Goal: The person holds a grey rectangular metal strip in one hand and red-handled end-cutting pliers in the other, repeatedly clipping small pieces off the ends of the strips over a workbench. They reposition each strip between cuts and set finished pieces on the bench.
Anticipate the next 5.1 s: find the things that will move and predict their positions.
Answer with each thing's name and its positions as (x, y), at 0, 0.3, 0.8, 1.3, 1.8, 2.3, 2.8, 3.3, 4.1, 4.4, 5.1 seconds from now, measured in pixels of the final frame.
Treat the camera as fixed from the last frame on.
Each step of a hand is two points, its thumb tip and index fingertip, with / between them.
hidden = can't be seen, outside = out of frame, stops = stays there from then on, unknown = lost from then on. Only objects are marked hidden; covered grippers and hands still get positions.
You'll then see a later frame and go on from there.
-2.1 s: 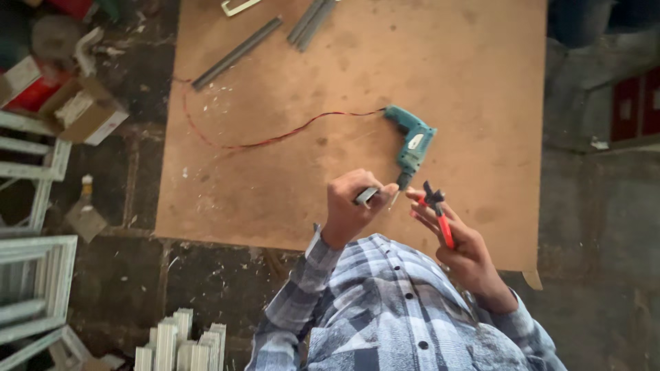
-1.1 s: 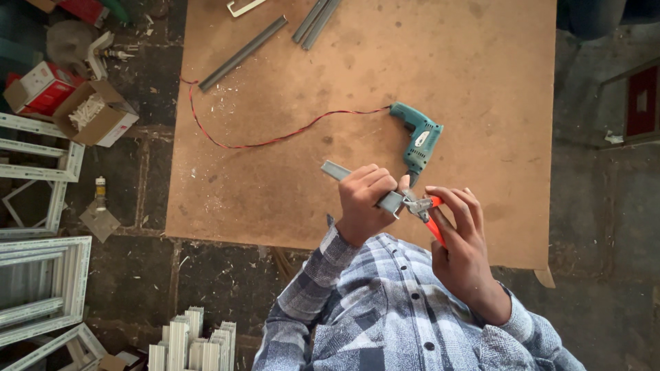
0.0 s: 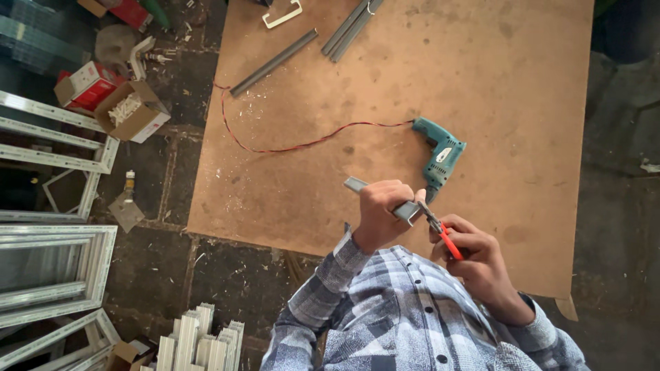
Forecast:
grey metal channel strip: (378, 198) (379, 203) (371, 201) (386, 207) (410, 231) (415, 232) (383, 200) (371, 203) (340, 231) (337, 232) (378, 196)
red-handled cutting pliers: (441, 231) (436, 232) (484, 215) (448, 219) (447, 210) (465, 206) (466, 190) (443, 196) (433, 210) (424, 202) (437, 198)
left hand: (424, 193)/(404, 206) (421, 197)/(404, 209) (394, 186)/(377, 205) (410, 199)/(394, 213) (434, 240)/(435, 215) (434, 235)/(436, 225) (391, 186)/(403, 181) (385, 164)/(390, 172) (366, 188)/(358, 199) (362, 195)/(362, 204) (405, 181)/(403, 169)
right hand: (453, 273)/(440, 259) (451, 281)/(446, 270) (475, 265)/(484, 254) (442, 267)/(433, 253) (435, 254)/(437, 253) (444, 249)/(460, 250) (457, 243)/(452, 218) (439, 247)/(417, 189) (421, 222)/(419, 215) (417, 220)/(405, 198) (450, 236)/(443, 196)

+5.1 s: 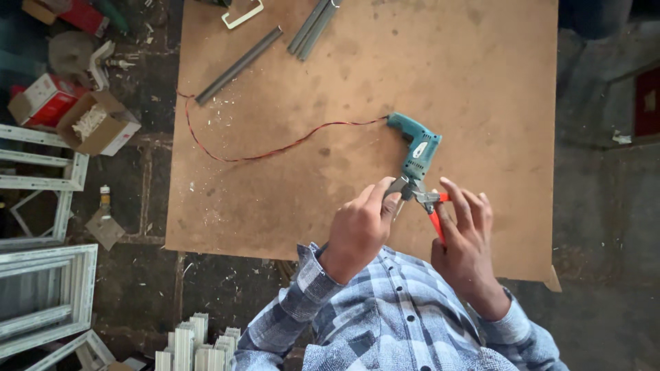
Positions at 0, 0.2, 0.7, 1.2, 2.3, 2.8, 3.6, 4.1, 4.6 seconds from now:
grey metal channel strip: (371, 211) (369, 220) (361, 230) (364, 234) (363, 239) (366, 239) (399, 247) (372, 224) (372, 222)
red-handled cutting pliers: (430, 205) (432, 209) (429, 214) (431, 222) (427, 229) (437, 228) (432, 213) (438, 211) (427, 223)
left hand: (397, 195)/(394, 181) (402, 206)/(395, 187) (396, 215)/(390, 198) (396, 221)/(389, 206) (393, 229)/(385, 214) (389, 230)/(385, 215) (420, 249)/(411, 236) (391, 226)/(395, 220) (390, 221)/(388, 207)
right hand: (445, 241)/(436, 203) (451, 238)/(441, 202) (455, 238)/(438, 213) (456, 246)/(440, 224) (445, 249)/(430, 231) (451, 271)/(421, 244) (422, 257)/(431, 245) (436, 256)/(427, 231) (438, 246)/(425, 216)

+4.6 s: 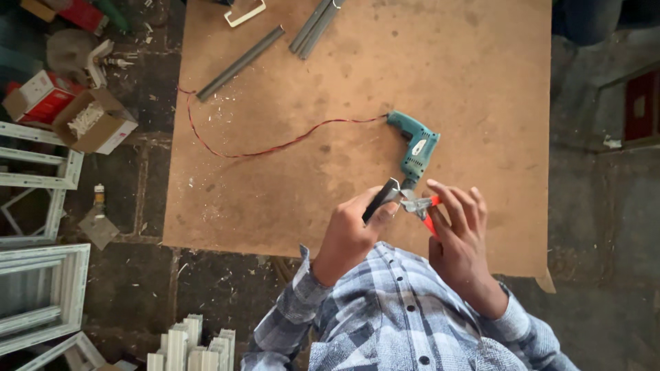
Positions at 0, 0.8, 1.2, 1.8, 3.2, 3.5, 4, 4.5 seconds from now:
grey metal channel strip: (375, 206) (377, 222) (376, 225) (377, 230) (359, 217) (345, 231) stops
red-handled cutting pliers: (428, 210) (434, 212) (436, 215) (460, 215) (423, 235) (428, 233) stops
left hand: (393, 205)/(391, 193) (401, 214)/(402, 204) (401, 220)/(402, 202) (401, 226)/(408, 211) (393, 215)/(374, 197) (395, 220)/(392, 201) (395, 225)/(406, 199) (396, 223)/(410, 198)
right hand: (438, 234)/(426, 204) (451, 219)/(440, 209) (463, 233)/(454, 222) (473, 250)/(446, 232) (436, 280)/(406, 231) (440, 265)/(425, 234) (442, 254)/(429, 230) (446, 254)/(429, 231)

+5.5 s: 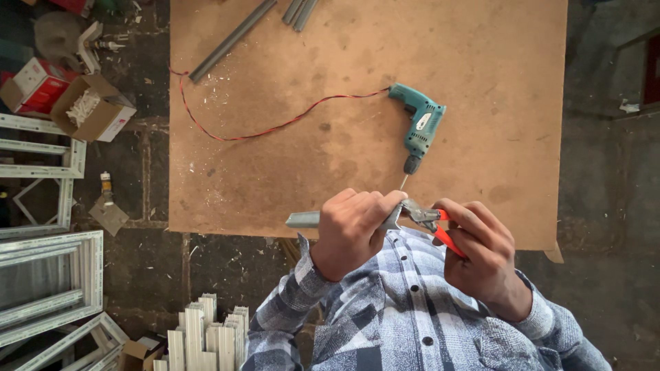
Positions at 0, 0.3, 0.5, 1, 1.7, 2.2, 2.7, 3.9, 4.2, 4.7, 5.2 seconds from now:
grey metal channel strip: (344, 218) (347, 219) (348, 219) (347, 213) (381, 202) (294, 192) (324, 210) (363, 216) (348, 216) stops
red-handled cutting pliers: (437, 223) (438, 224) (438, 224) (431, 224) (438, 202) (516, 194) (427, 215) (446, 200) (432, 223) stops
left hand: (393, 211)/(402, 191) (394, 214)/(402, 194) (395, 213)/(401, 194) (390, 207)/(401, 194) (399, 200)/(406, 210) (296, 183)/(293, 176) (351, 195)/(349, 191) (387, 215)/(386, 204) (402, 209)/(395, 187) (398, 212)/(402, 185) (394, 213)/(405, 186)
right hand: (452, 231)/(448, 229) (456, 232)/(454, 229) (457, 231)/(452, 229) (455, 260)/(451, 257) (451, 210)/(450, 199) (505, 246)/(507, 234) (444, 270)/(413, 252) (441, 261)/(448, 249) (446, 255)/(419, 221) (445, 244)/(427, 217) (448, 238)/(434, 219)

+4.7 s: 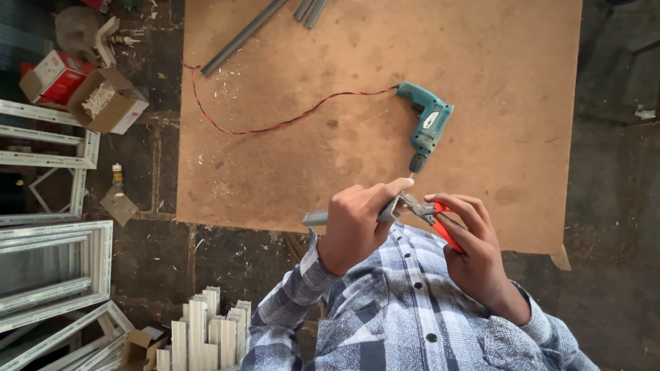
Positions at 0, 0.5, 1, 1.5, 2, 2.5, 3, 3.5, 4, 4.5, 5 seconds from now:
grey metal channel strip: (352, 214) (352, 213) (371, 219) (347, 185) (314, 188) (331, 201) (399, 224) (374, 205) (355, 177) (369, 185) (371, 186)
red-handled cutting pliers: (434, 215) (438, 217) (447, 218) (494, 242) (464, 210) (436, 224) (443, 196) (444, 194) (434, 185) (432, 184) (432, 190)
left hand: (402, 206)/(408, 178) (399, 207)/(410, 179) (402, 214)/(411, 197) (362, 175)/(366, 181) (344, 168)/(336, 172) (379, 191)/(367, 189) (427, 242)/(430, 225) (396, 211)/(401, 204) (373, 175)/(363, 165) (387, 179)/(390, 161) (389, 180)/(388, 156)
right hand: (449, 241)/(432, 212) (452, 234)/(439, 215) (466, 224)/(460, 217) (493, 238)/(498, 232) (459, 257)/(444, 234) (455, 269)/(431, 245) (442, 248)/(443, 235) (454, 258)/(439, 229) (436, 235)/(413, 182) (447, 201)/(433, 170) (456, 202)/(433, 174)

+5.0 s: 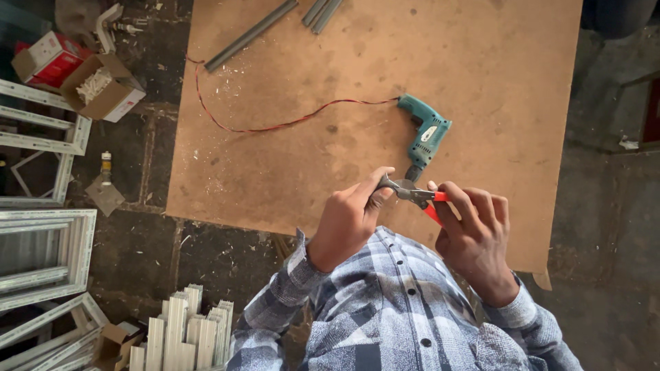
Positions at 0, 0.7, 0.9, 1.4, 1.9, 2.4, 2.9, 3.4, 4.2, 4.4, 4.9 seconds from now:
grey metal channel strip: (371, 194) (365, 193) (367, 191) (366, 195) (367, 201) (368, 190) (392, 200) (379, 219) (346, 198) (352, 177) (370, 193)
red-handled cutting pliers: (429, 202) (422, 201) (425, 195) (424, 199) (442, 210) (430, 197) (435, 186) (445, 177) (455, 179) (437, 183) (429, 184)
left hand: (389, 190)/(390, 167) (381, 190)/(384, 173) (387, 185)/(387, 161) (385, 185)/(387, 164) (383, 198)/(394, 189) (385, 181)/(386, 164) (422, 205)/(394, 169) (428, 220)/(411, 154) (369, 162)/(366, 149) (373, 173)/(377, 154) (393, 190)/(393, 157)
right hand: (451, 216)/(431, 187) (440, 222)/(424, 201) (446, 213)/(431, 191) (443, 215)/(430, 199) (459, 245)/(429, 234) (443, 242)/(415, 211) (432, 225)/(419, 199) (429, 221)/(425, 181) (446, 226)/(431, 170) (446, 214)/(429, 177) (455, 199)/(434, 167)

